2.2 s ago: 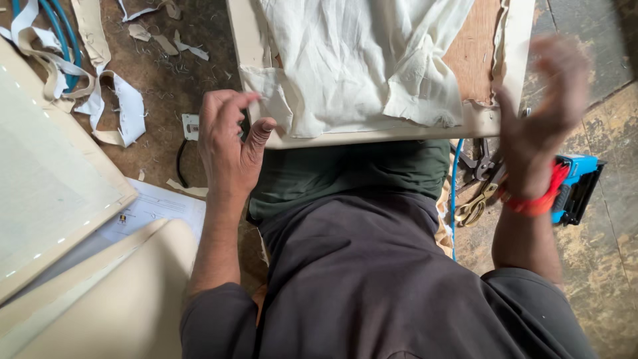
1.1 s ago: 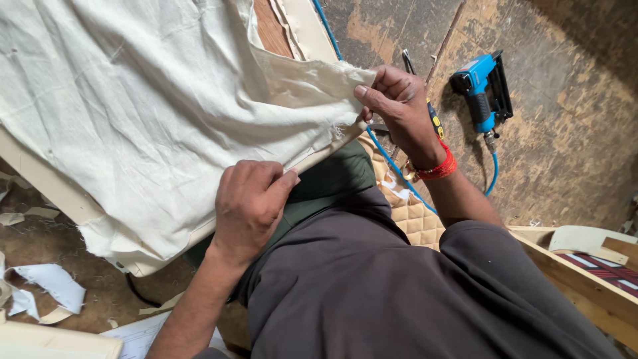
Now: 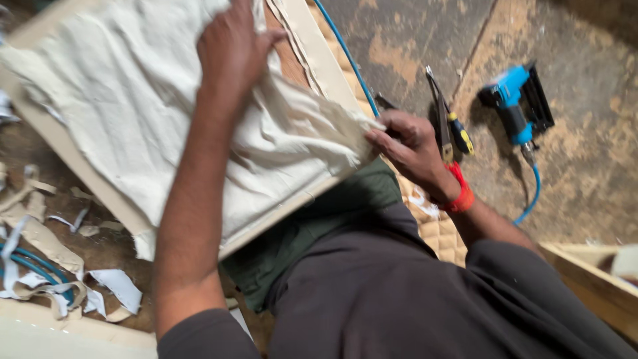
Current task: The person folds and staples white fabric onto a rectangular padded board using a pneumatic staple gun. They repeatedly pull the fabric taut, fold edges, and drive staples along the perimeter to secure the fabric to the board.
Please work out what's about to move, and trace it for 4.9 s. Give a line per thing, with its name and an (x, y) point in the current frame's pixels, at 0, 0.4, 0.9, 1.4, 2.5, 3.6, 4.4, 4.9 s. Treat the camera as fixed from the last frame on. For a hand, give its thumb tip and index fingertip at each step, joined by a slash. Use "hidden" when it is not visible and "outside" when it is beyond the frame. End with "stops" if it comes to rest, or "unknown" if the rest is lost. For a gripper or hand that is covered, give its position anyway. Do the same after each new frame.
white fabric sheet: (179, 115) (186, 115) (209, 120) (192, 136) (204, 126) (210, 119) (208, 111) (182, 132)
rectangular padded board: (184, 115) (187, 122) (187, 122) (187, 122) (220, 129) (232, 121) (232, 116) (169, 148)
left hand: (278, 28)/(248, 2) outside/(268, 8) (155, 132)/(78, 96) (62, 205)/(81, 205) (341, 162)/(347, 150) (337, 176)/(346, 161) (339, 175)/(346, 159) (343, 181)/(342, 160)
right hand: (368, 135)/(370, 137) (354, 148)/(374, 151) (336, 121)/(361, 122) (327, 103)/(346, 102) (367, 154)/(369, 127) (373, 142)/(370, 128) (386, 137)/(382, 126) (348, 155)/(344, 136)

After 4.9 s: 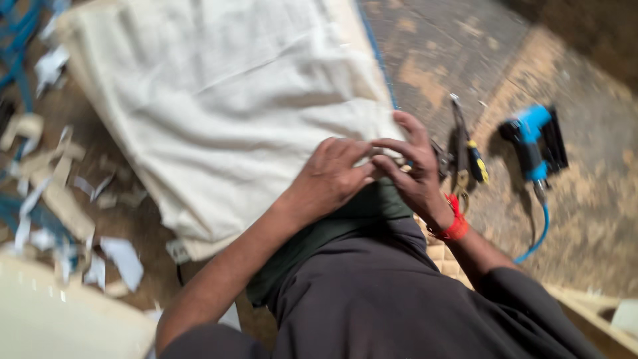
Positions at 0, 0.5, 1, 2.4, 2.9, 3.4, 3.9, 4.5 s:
white fabric sheet: (229, 100) (258, 83) (236, 110) (239, 113) (248, 105) (270, 87) (294, 67) (302, 71)
rectangular padded board: (229, 105) (249, 97) (246, 108) (251, 110) (256, 104) (275, 90) (323, 68) (335, 69)
left hand: (371, 181)/(375, 160) (126, 240)/(129, 235) (174, 232)/(174, 248) (157, 231)/(154, 239) (172, 223)/(163, 231) (249, 197)/(253, 190) (410, 144)/(417, 142) (404, 147)/(415, 150)
right hand: (379, 158)/(380, 139) (374, 126)/(373, 112) (367, 127)/(365, 112) (373, 125)/(370, 110) (378, 124)/(376, 109) (415, 142)/(407, 128) (438, 152)/(435, 140) (457, 144)/(461, 138)

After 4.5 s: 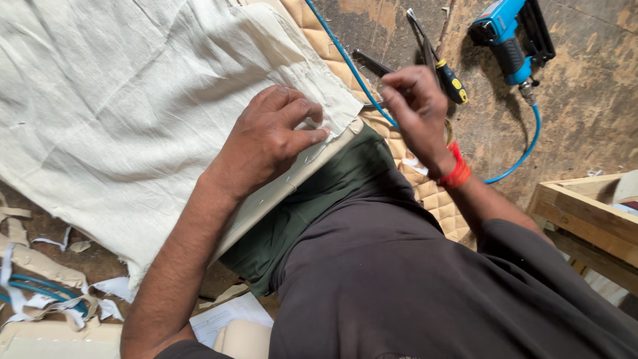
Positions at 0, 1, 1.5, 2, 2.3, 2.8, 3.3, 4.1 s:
white fabric sheet: (150, 100) (181, 111) (182, 108) (179, 125) (154, 140) (162, 139) stops
rectangular padded board: (155, 105) (189, 113) (189, 110) (187, 126) (162, 139) (166, 143) stops
blue pneumatic staple gun: (511, 36) (511, 36) (511, 36) (502, 33) (484, 38) (374, 183) (360, 167) (339, 165)
left hand: (312, 134)/(326, 133) (316, 141)/(332, 134) (315, 142)/(326, 138) (307, 150)/(322, 144) (302, 147)/(312, 144) (307, 141)/(312, 143) (305, 135)/(307, 139) (306, 133)/(304, 138)
right hand: (385, 97)/(387, 88) (445, 90)/(460, 73) (440, 99)/(450, 87) (483, 65)/(505, 37) (485, 63)/(503, 36) (406, 220)/(401, 181) (388, 210)/(389, 178) (375, 204)/(375, 180)

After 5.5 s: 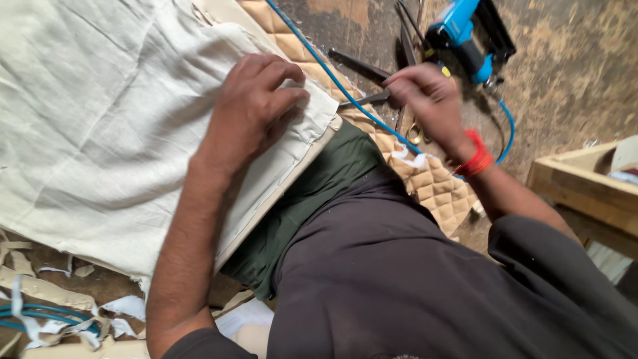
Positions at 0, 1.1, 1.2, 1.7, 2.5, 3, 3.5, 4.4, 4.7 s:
white fabric sheet: (130, 125) (126, 136) (125, 139) (120, 137) (124, 131) (121, 133) (120, 131) (118, 135) (121, 138)
rectangular padded board: (140, 125) (150, 133) (148, 136) (143, 134) (148, 129) (145, 131) (142, 134) (140, 137) (144, 140)
left hand: (306, 107)/(301, 99) (329, 112)/(320, 98) (330, 113)/(320, 99) (324, 130)/(309, 110) (312, 136)/(296, 129) (311, 135)/(300, 126) (305, 140)/(304, 129) (313, 150)/(307, 130) (312, 134)/(303, 126)
right hand: (401, 87)/(398, 82) (332, 150)/(339, 134) (327, 153)/(333, 131) (321, 152)/(322, 141) (321, 149)/(324, 144) (331, 147)/(325, 140) (324, 152)/(319, 140) (322, 145)/(324, 140) (322, 143)/(323, 141)

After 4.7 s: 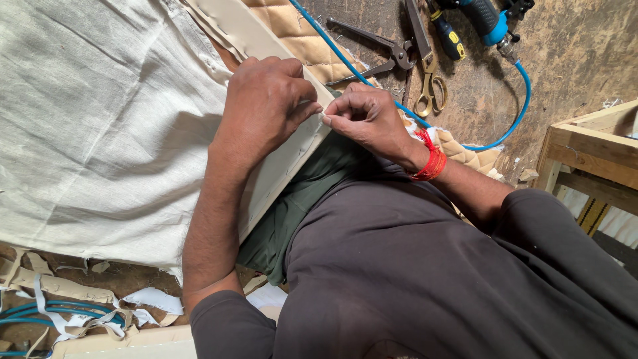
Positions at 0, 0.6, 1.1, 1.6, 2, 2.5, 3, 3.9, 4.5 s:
white fabric sheet: (110, 130) (107, 134) (117, 144) (131, 149) (154, 133) (144, 145) (144, 150) (155, 164) (147, 157)
rectangular padded board: (135, 130) (132, 133) (136, 138) (147, 142) (170, 124) (158, 137) (158, 145) (165, 160) (161, 151)
blue pneumatic staple gun: (486, 15) (486, 15) (486, 15) (486, 15) (486, 15) outside (436, 39) (264, 209) (361, 145)
left hand: (316, 111)/(306, 103) (313, 102)/(302, 93) (319, 106)/(304, 98) (322, 109)/(304, 99) (322, 106)/(305, 98) (322, 99)/(306, 91) (321, 98)/(301, 86) (313, 88)/(301, 83) (322, 90)/(300, 82)
right hand: (328, 119)/(330, 116) (325, 111)/(341, 99) (340, 93)/(347, 87) (397, 66)/(405, 55) (422, 43)/(435, 25) outside (486, 56)/(496, 8) (391, 171)/(389, 136) (428, 124)/(430, 77)

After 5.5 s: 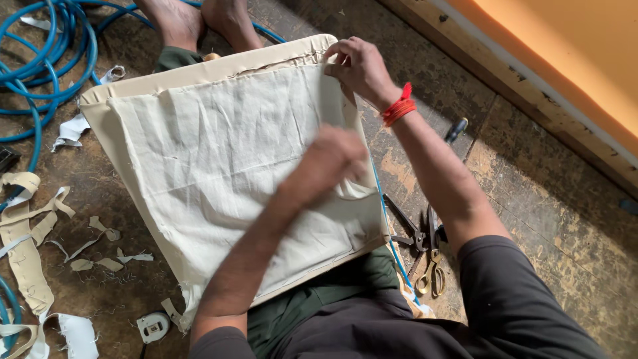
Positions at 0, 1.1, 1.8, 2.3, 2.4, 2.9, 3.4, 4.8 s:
white fabric sheet: (244, 175) (277, 172) (271, 160) (268, 148) (268, 143) (255, 172) (228, 207) (210, 208)
rectangular padded board: (239, 170) (271, 175) (268, 168) (269, 153) (270, 148) (259, 179) (231, 209) (210, 214)
left hand: (358, 167)/(355, 160) (205, 70)/(195, 70) unknown
right hand: (327, 73)/(327, 57) (318, 34)/(312, 34) (317, 36)/(312, 42) (298, 45)/(293, 43) (297, 40)/(291, 38) (293, 50)/(297, 30) (227, 297)/(217, 296) (219, 300)/(197, 297)

